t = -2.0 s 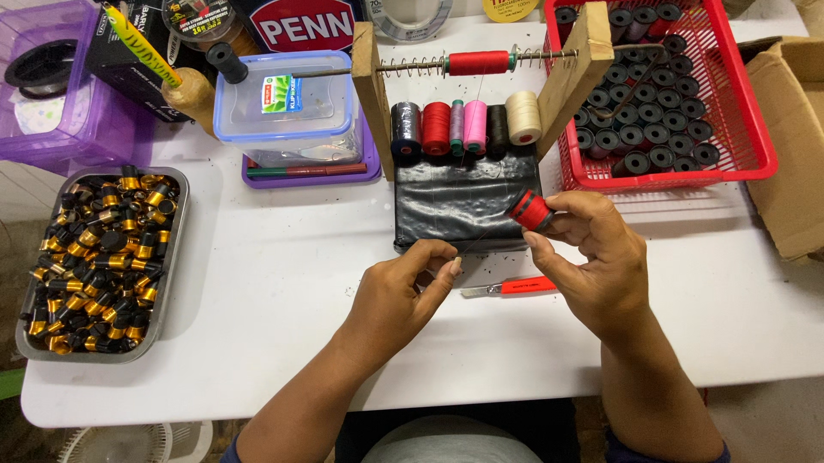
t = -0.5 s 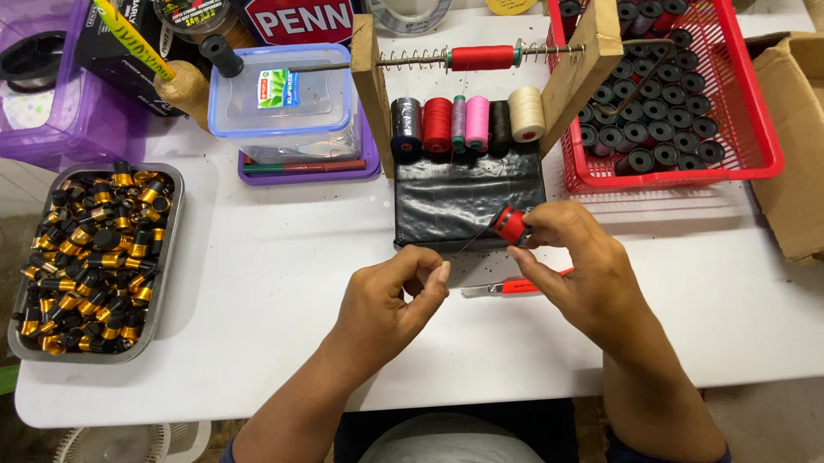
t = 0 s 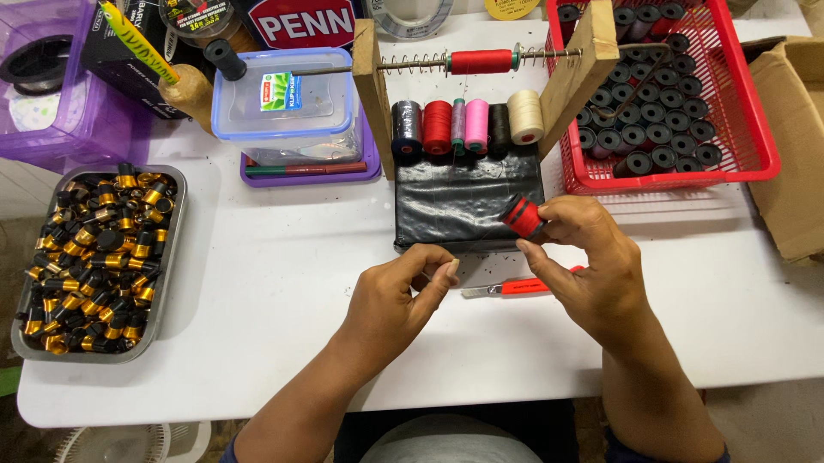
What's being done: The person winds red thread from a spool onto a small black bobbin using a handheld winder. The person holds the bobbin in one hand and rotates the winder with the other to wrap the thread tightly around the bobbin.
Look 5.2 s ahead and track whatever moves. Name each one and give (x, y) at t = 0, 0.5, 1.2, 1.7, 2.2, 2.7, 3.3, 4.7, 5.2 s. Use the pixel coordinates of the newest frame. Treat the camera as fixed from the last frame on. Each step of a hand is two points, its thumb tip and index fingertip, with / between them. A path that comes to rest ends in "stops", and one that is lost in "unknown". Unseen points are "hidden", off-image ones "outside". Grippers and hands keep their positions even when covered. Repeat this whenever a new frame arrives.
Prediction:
small black bobbin with red thread: (523, 217) (541, 219) (490, 346) (508, 237) (521, 218) (525, 226) (494, 340) (511, 225) (522, 230)
left hand: (453, 266)/(455, 267) (448, 269)/(452, 242) (447, 263)/(445, 238) (441, 274)/(443, 275) (453, 274)/(454, 272) (456, 264)/(458, 250) (442, 262)/(450, 235) (448, 270)/(448, 269) (455, 267)/(455, 260)
right hand: (526, 241)/(544, 211) (546, 247)/(561, 211) (509, 364)/(502, 337) (513, 263)/(518, 234) (522, 246)/(540, 212) (533, 251)/(546, 218) (519, 356)/(503, 324) (514, 253)/(528, 221) (525, 256)/(542, 221)

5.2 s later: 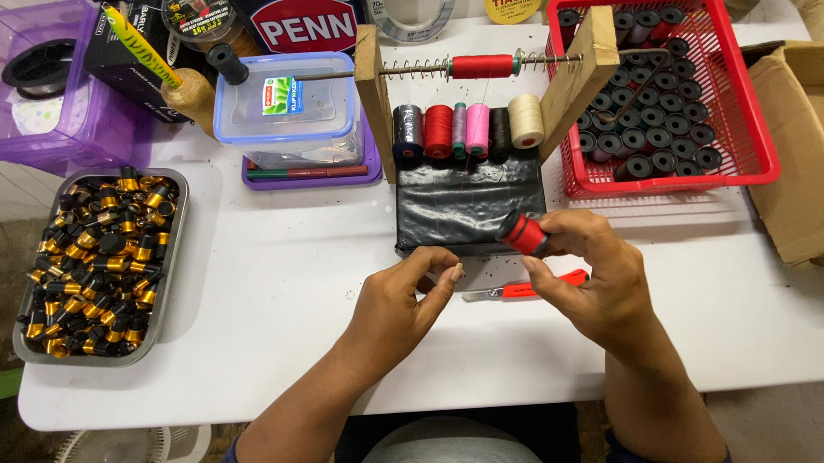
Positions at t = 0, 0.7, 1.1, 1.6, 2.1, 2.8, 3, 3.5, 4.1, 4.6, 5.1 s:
small black bobbin with red thread: (524, 234) (493, 367) (504, 253) (522, 229) (536, 221) (527, 253) (508, 317) (502, 241) (517, 222) (519, 221) (516, 237)
left hand: (457, 271)/(457, 264) (431, 262)/(428, 231) (429, 269)/(431, 268) (439, 275)/(439, 276) (449, 272)/(449, 273) (457, 270)/(461, 263) (451, 265)/(459, 251) (432, 270)/(430, 275) (449, 272)/(451, 276) (457, 271)/(457, 268) (454, 272)/(461, 251)
right hand: (527, 260)/(544, 225) (519, 381)/(504, 357) (511, 282)/(514, 252) (524, 258)/(537, 227) (538, 245)/(556, 214) (544, 279)/(544, 243) (529, 334)/(514, 296) (509, 268)/(511, 236) (523, 244)/(536, 215) (526, 245)/(540, 214) (524, 259)/(532, 227)

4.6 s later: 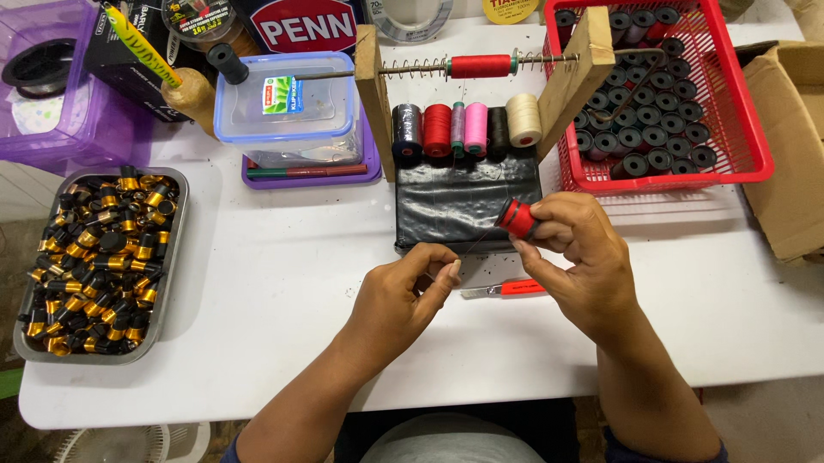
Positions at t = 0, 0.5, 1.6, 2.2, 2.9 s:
small black bobbin with red thread: (518, 219) (514, 234) (502, 234) (513, 228) (500, 289)
left hand: (456, 267)/(456, 265) (454, 269)/(460, 248) (443, 268)/(445, 271) (451, 265)/(455, 262) (442, 255)/(457, 241)
right hand: (524, 242)/(538, 212) (523, 256)/(530, 225) (504, 255)/(513, 225) (514, 250)/(528, 220) (517, 309)/(512, 273)

